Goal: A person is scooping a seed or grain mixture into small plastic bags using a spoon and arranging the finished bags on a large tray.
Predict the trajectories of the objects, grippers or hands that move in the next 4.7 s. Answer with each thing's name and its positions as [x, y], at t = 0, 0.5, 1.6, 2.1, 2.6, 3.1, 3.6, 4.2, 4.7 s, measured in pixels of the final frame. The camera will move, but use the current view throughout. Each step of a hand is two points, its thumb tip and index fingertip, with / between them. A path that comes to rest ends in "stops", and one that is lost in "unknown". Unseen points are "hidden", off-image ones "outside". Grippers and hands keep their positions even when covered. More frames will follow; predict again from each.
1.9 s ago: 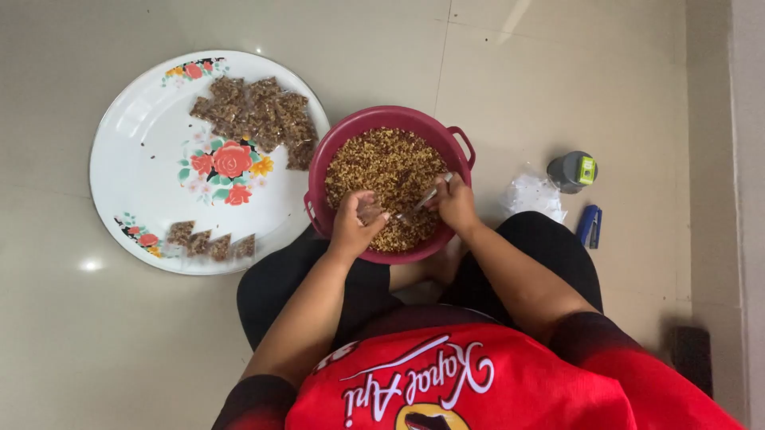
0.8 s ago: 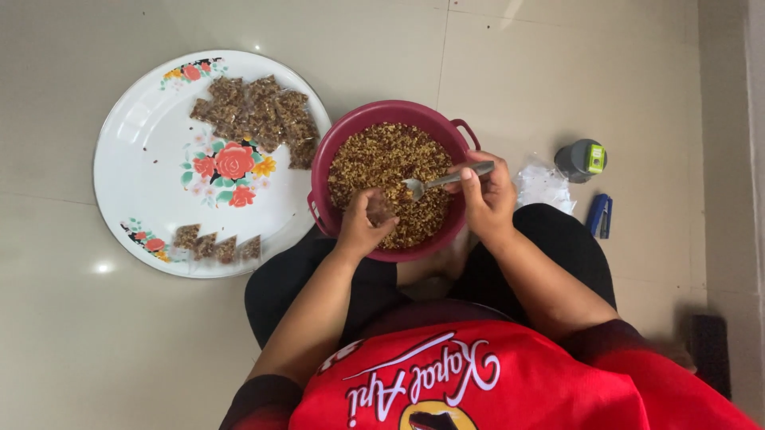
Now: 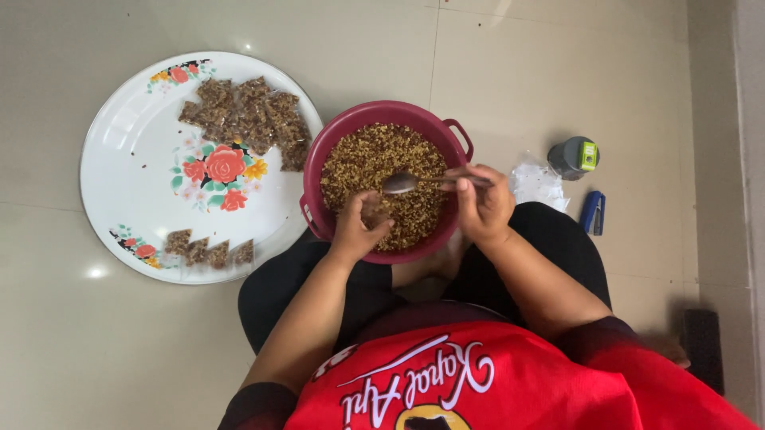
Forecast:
metal spoon: [435, 180] [444, 175] [452, 176] [450, 178] [444, 185] [442, 172] [423, 181] [443, 164] [448, 165]
small clear plastic bag: [374, 213] [368, 210] [375, 208] [378, 211] [380, 213] [385, 210] [372, 197] [380, 206] [384, 208]
left hand: [393, 221]/[374, 193] [385, 215]/[367, 192] [392, 217]/[371, 189] [395, 221]/[376, 191] [394, 222]/[377, 196] [396, 226]/[384, 205] [379, 206]/[379, 197] [391, 221]/[386, 203] [394, 225]/[386, 209]
right hand: [459, 178]/[465, 166] [466, 157]/[468, 156] [478, 159]/[481, 147] [475, 162]/[480, 152] [461, 175]/[468, 166] [475, 173]/[477, 167] [448, 166]/[446, 168] [472, 154]/[483, 144] [479, 158]/[496, 144]

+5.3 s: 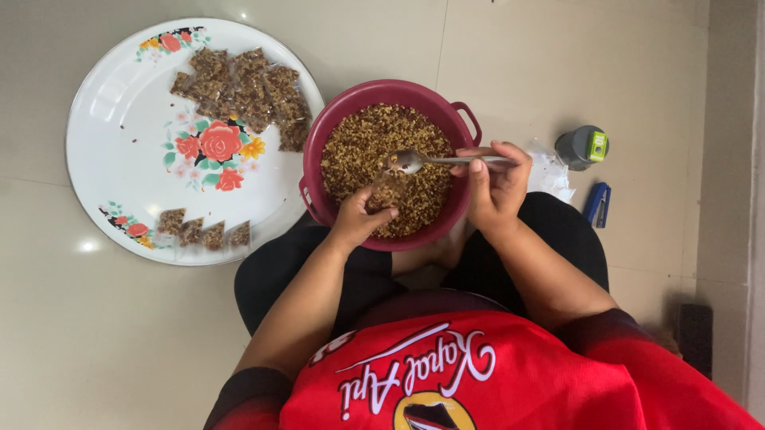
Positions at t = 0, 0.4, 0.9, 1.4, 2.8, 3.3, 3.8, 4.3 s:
metal spoon: [449, 160] [437, 176] [427, 171] [426, 178] [459, 180] [425, 176] stops
small clear plastic bag: [386, 192] [379, 191] [374, 185] [372, 185] [374, 192] [394, 201] [393, 218] [394, 215]
left hand: [395, 210]/[387, 194] [391, 199]/[388, 188] [380, 191]/[379, 179] [381, 192]/[375, 179] [386, 197]/[382, 182] [396, 202]/[392, 190] [390, 209]/[387, 216] [395, 205]/[393, 200]
right hand: [476, 163]/[492, 147] [458, 186]/[471, 175] [443, 158]/[447, 148] [442, 161]/[445, 150] [485, 156]/[483, 159] [404, 204]/[409, 188] [392, 208]/[396, 209] [396, 203]/[397, 198]

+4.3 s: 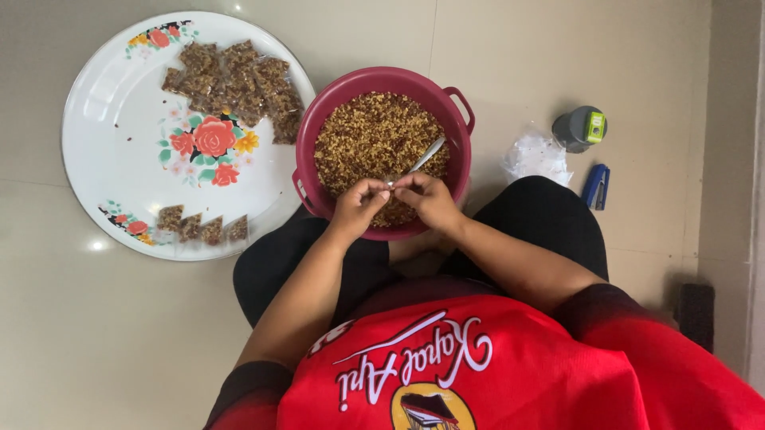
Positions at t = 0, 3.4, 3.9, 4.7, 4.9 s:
small clear plastic bag: [391, 203] [374, 202] [382, 203] [387, 194] [388, 195]
right hand: [393, 191]/[394, 186] [422, 200]/[433, 160] [379, 207]/[380, 186] [392, 182]/[387, 177] [392, 182]/[387, 180]

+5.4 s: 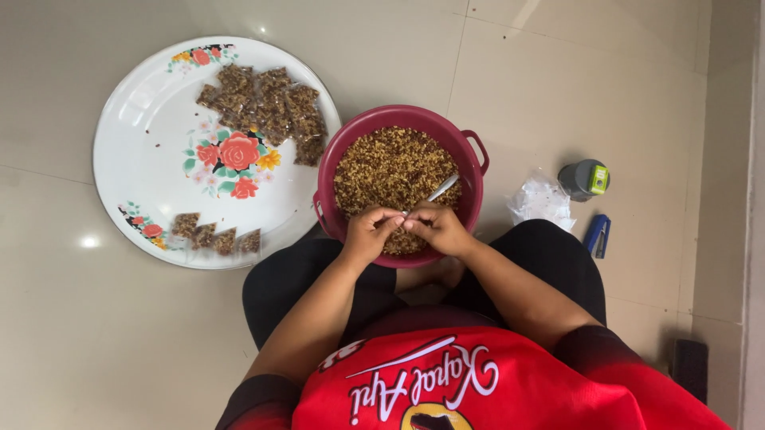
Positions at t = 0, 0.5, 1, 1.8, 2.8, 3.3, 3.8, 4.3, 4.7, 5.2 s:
small clear plastic bag: [402, 234] [400, 235] [399, 236] [369, 228] [297, 233] [267, 236] [262, 239] stops
left hand: [403, 218]/[402, 215] [406, 219]/[407, 215] [404, 217]/[404, 212] [357, 205]/[360, 202] [276, 245]/[283, 236] [268, 245]/[266, 246] [321, 200]/[325, 194] [393, 224]/[394, 223] [397, 232]/[398, 231] [395, 207]/[399, 201]
right hand: [402, 227]/[401, 224] [394, 239]/[401, 235] [393, 241]/[394, 237] [397, 240]/[402, 243] [397, 237]/[397, 236] [494, 154]/[498, 156] [521, 201]/[535, 194] [536, 191]/[567, 175] [555, 187]/[560, 188] [539, 153]/[542, 148]

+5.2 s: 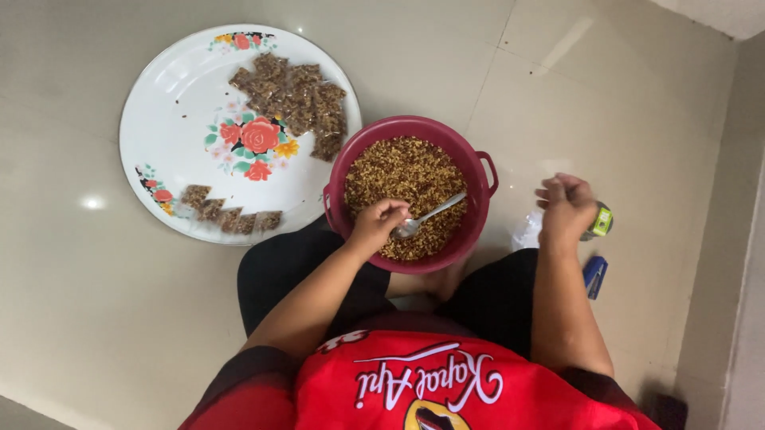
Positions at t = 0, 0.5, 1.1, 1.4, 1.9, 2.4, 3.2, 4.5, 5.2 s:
metal spoon: [430, 214] [430, 214] [430, 214] [430, 214] [430, 214] [430, 214] [430, 214] [438, 215] [450, 212]
small clear plastic bag: [552, 177] [414, 226] [409, 254] [409, 260] [404, 260] [403, 255] [413, 245] [401, 225] [395, 217]
left hand: [405, 213]/[409, 208] [404, 213]/[403, 209] [421, 237]/[413, 220] [417, 241]/[417, 229] [414, 234]/[416, 234] [411, 225]/[411, 227] [424, 225]/[414, 239] [415, 240]/[411, 216] [410, 226]/[403, 205]
right hand: [552, 184]/[556, 180] [432, 225]/[434, 223] [419, 240]/[419, 229] [414, 253]/[417, 229] [420, 240]/[418, 221] [418, 235]/[416, 225] [424, 246]/[416, 240] [451, 203]/[450, 197] [461, 212]/[463, 207]

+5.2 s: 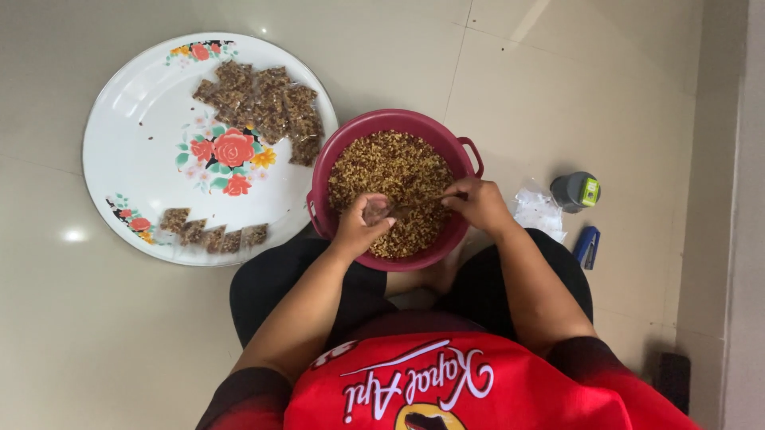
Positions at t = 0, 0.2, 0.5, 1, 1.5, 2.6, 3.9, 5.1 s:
metal spoon: [433, 199] [441, 183] [437, 169] [429, 189] [456, 181] [446, 190] [460, 171] [453, 185]
right hand: [443, 199]/[443, 193] [459, 174]/[459, 175] [461, 167]/[453, 165] [450, 176]/[446, 176] [487, 167]/[486, 162] [468, 180]/[469, 174] [485, 167]/[479, 168] [484, 169]/[483, 165]

